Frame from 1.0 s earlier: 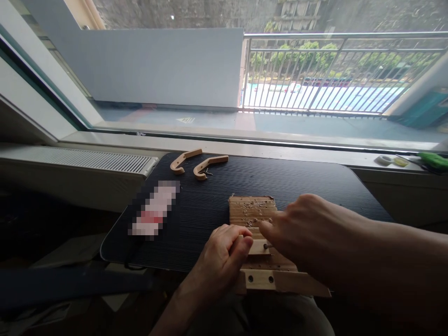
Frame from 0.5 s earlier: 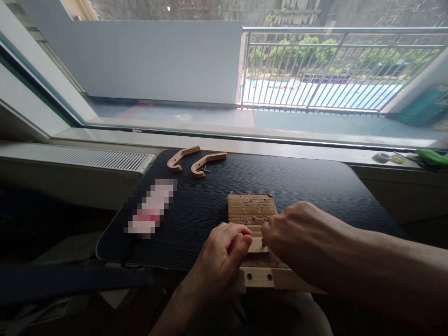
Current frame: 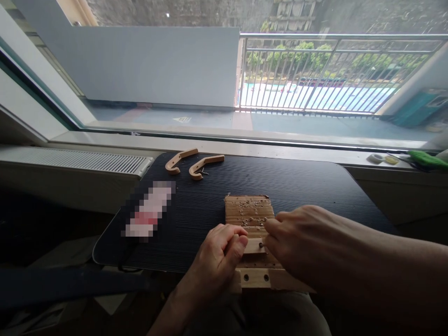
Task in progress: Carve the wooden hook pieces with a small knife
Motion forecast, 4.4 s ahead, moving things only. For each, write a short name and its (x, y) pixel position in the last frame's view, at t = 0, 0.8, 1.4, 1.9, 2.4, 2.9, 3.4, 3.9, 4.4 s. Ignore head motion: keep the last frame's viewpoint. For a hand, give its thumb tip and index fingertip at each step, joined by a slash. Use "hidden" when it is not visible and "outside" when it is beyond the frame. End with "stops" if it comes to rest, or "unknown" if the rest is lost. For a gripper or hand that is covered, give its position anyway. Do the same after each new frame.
right hand: (293, 247)/(277, 265) (303, 249)/(301, 265) (304, 247)/(297, 257) (303, 247)/(301, 269) (290, 245)/(291, 255) (301, 245)/(299, 263) (285, 248)/(278, 250) (286, 253)/(296, 270) (294, 257)/(282, 256)

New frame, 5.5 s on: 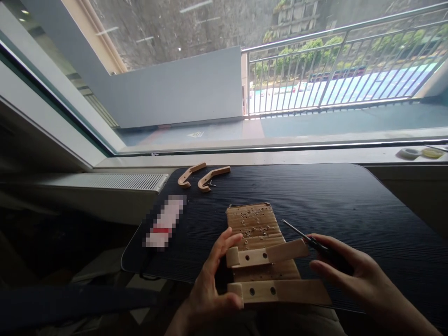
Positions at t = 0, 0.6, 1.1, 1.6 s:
black-handled screwdriver: (318, 247) (304, 237) (306, 240) (304, 236)
left hand: (235, 305)/(228, 234) (250, 319)/(235, 241) (249, 316)/(237, 240) (250, 320)/(235, 242)
right hand: (311, 260)/(305, 239) (297, 245)/(292, 238) (298, 246)/(291, 240) (295, 243)/(289, 237)

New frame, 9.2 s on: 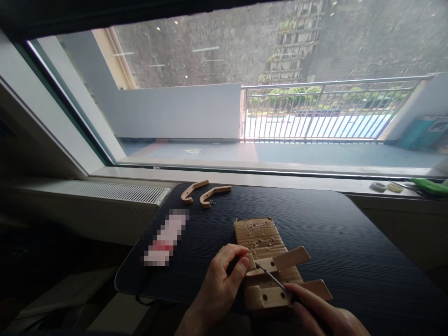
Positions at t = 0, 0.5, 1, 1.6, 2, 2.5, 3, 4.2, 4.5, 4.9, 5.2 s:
black-handled screwdriver: hidden (291, 279) (318, 283) (319, 284) (320, 284) (323, 286) (322, 286) (282, 273) (287, 274) (286, 285) (278, 286)
left hand: (247, 259)/(252, 253) (266, 272)/(267, 256) (267, 249)/(259, 248) (269, 251)/(270, 255) (270, 258)/(269, 265) (269, 259)/(269, 264) (267, 257)/(266, 264) (256, 278)/(250, 249) (248, 267)/(251, 256) stops

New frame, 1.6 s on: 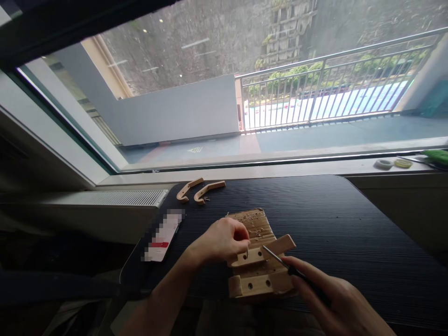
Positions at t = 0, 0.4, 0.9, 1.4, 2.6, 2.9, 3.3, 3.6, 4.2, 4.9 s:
black-handled screwdriver: (293, 271) (295, 271) (298, 273) (298, 273) (260, 263) (265, 263) (263, 274) (256, 275) (265, 267) (268, 256)
wooden hook: (259, 254) (259, 254) (259, 254) (259, 254) (248, 252) stops
left hand: (247, 243)/(250, 246) (247, 249)/(248, 256) (246, 250)/(249, 255) (245, 249)/(246, 255) (234, 269)/(232, 242) (228, 259)/(232, 248) (229, 261)/(233, 249) stops
right hand: (298, 279)/(282, 258) (300, 281)/(284, 258) (304, 282)/(286, 260) (303, 283)/(286, 260) (264, 267)/(252, 257) (267, 269)/(256, 262) (268, 278)/(257, 277) (261, 277)/(249, 275) (271, 272)/(256, 262) (270, 261)/(259, 252)

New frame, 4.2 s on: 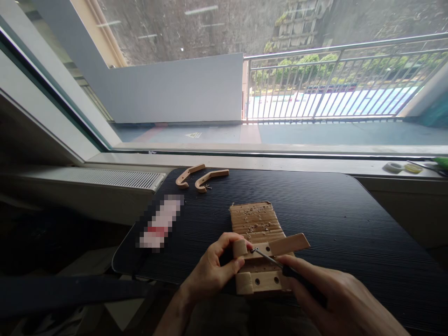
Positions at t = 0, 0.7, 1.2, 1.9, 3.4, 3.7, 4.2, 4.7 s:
black-handled screwdriver: (288, 272) (292, 260) (282, 251) (282, 249) (273, 253) (268, 253) (256, 251) (251, 253)
wooden hook: (267, 249) (265, 249) (263, 250) (261, 249) (261, 249) (260, 248) (254, 253) (258, 262)
left hand: (244, 260)/(248, 246) (245, 262)/(248, 245) (249, 256)/(251, 249) (249, 256)/(251, 249) (251, 256)/(253, 253) (252, 257)/(254, 252) (240, 247)/(252, 239) (250, 268)/(256, 251)
right hand: (296, 278)/(276, 264) (295, 266)/(279, 253) (288, 255)/(276, 248) (287, 255)/(277, 248) (282, 258)/(277, 269) (283, 262)/(280, 277) (281, 259)/(269, 259) (285, 267)/(274, 271)

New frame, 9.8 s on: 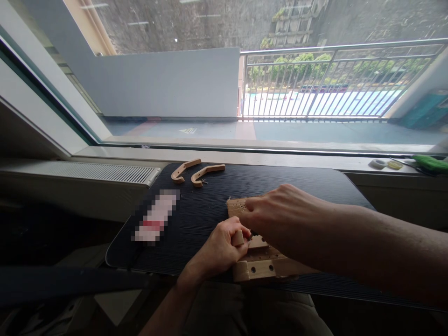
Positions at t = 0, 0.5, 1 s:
right hand: (271, 239)/(259, 236) (272, 235)/(259, 236) (273, 235)/(271, 239)

